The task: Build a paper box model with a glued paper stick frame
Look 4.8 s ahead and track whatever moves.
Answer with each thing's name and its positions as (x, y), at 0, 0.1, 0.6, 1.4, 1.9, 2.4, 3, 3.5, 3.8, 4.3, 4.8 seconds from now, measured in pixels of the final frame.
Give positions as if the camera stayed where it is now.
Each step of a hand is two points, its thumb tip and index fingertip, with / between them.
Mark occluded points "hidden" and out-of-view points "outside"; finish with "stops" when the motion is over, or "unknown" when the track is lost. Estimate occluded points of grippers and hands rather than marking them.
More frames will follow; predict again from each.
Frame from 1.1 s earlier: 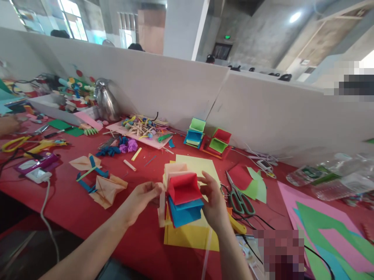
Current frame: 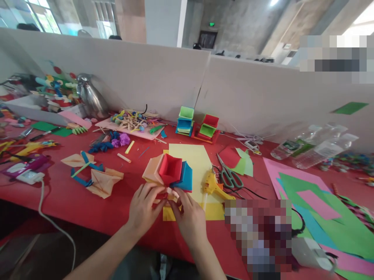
yellow hot glue gun: (213, 185) (213, 185) (213, 185) (213, 185) (213, 186) (211, 186) (212, 184) (226, 175) (281, 223) (197, 233) (185, 226)
left hand: (164, 197)/(164, 189) (164, 196)/(164, 190) (165, 196)/(166, 191) (165, 194)/(168, 189) (164, 194)/(168, 191) (164, 194)/(167, 190) (164, 194)/(167, 191) (164, 195)/(166, 189) (164, 197)/(165, 189) (160, 205)/(165, 203) (164, 194)/(164, 199)
right hand: (173, 200)/(172, 190) (173, 199)/(171, 191) (178, 187)/(181, 170) (180, 181)/(185, 153) (219, 193)/(214, 177) (214, 189)/(204, 179) (219, 194)/(217, 179) (224, 188)/(226, 174) (248, 220)/(244, 205) (193, 237)/(188, 226) (187, 229)/(183, 226)

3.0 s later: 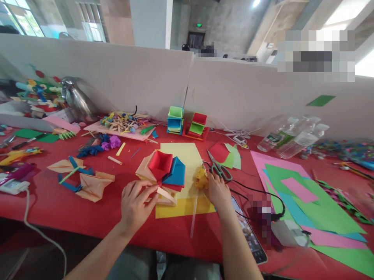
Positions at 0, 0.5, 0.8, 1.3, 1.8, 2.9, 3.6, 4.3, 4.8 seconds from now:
yellow hot glue gun: (202, 179) (213, 168) (258, 206) (184, 223) (173, 219) (168, 222) (172, 236) (181, 193) (173, 195)
left hand: (155, 191)/(157, 187) (155, 192)/(157, 186) (155, 194)/(156, 186) (151, 202)/(156, 199) (155, 191)/(155, 196) (150, 194)/(158, 187) (155, 190)/(162, 189) (164, 166)/(167, 167) (164, 167)/(167, 169)
right hand: (210, 187)/(208, 174) (213, 181)/(214, 168) (231, 207)/(229, 194) (182, 228)/(177, 219) (177, 222)/(174, 220) (166, 226)/(168, 225) (166, 228)/(161, 226) (173, 195)/(175, 189) (167, 196)/(173, 197)

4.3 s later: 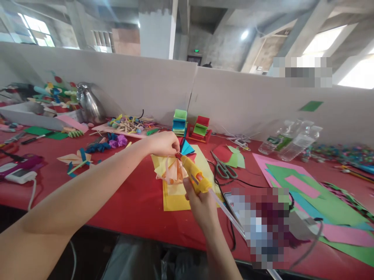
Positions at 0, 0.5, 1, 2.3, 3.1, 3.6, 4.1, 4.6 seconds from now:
multicolored paper box model with stick frame: (175, 162) (174, 164) (174, 165) (172, 176) (168, 183) (166, 185) stops
yellow hot glue gun: (195, 173) (187, 178) (187, 179) (214, 160) (198, 171) stops
left hand: (176, 154)/(177, 156) (176, 155)/(178, 158) (177, 156)/(178, 158) (165, 169)/(171, 171) (159, 200)/(168, 196) (160, 205)/(169, 200) (162, 212)/(170, 206) (164, 218)/(169, 208)
right hand: (186, 179)/(186, 177) (179, 182)/(184, 185) (178, 184)/(184, 189) (205, 168)/(211, 163) (166, 225)/(164, 212) (165, 222)/(161, 212) (172, 221)/(167, 214) (174, 224)/(168, 216)

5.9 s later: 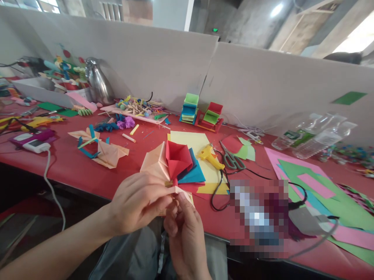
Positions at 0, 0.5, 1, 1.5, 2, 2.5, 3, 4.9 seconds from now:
multicolored paper box model with stick frame: (175, 169) (173, 170) (172, 170) (173, 171) (173, 172) (175, 134) (185, 141) (179, 140)
left hand: (168, 197)/(174, 193) (157, 189)/(156, 201) (161, 206)/(173, 189) (158, 207)/(170, 190) (144, 212)/(143, 187) (128, 117)/(130, 125) (174, 123)/(175, 135) (169, 130)/(168, 135)
right hand: (182, 192)/(176, 205) (180, 193)/(174, 203) (179, 195)/(173, 209) (177, 200)/(174, 217) (182, 198)/(180, 221) (197, 138)/(205, 145) (205, 142)/(212, 148) (217, 131)/(212, 143)

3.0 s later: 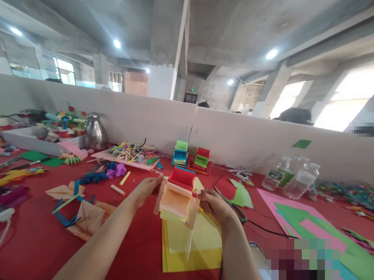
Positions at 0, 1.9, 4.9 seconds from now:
multicolored paper box model with stick frame: (178, 196) (171, 192) (171, 194)
left hand: (166, 176)/(167, 188) (161, 182)/(159, 187) (161, 183)/(161, 186)
right hand: (198, 196)/(206, 202) (207, 182)/(205, 194) unknown

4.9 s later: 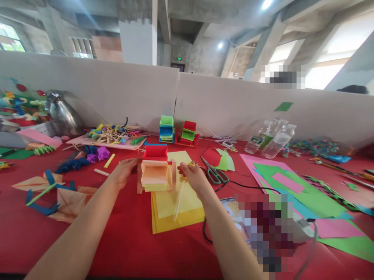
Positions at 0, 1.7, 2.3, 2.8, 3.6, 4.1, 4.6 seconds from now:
multicolored paper box model with stick frame: (156, 168) (164, 167) (163, 169) (159, 167) (155, 167) (154, 167) (157, 173)
left hand: (144, 159)/(145, 161) (146, 155)/(146, 163) (148, 158)/(144, 172) (144, 157)/(143, 165) (142, 156)/(140, 163) (141, 154)/(141, 163) (165, 153)/(166, 144)

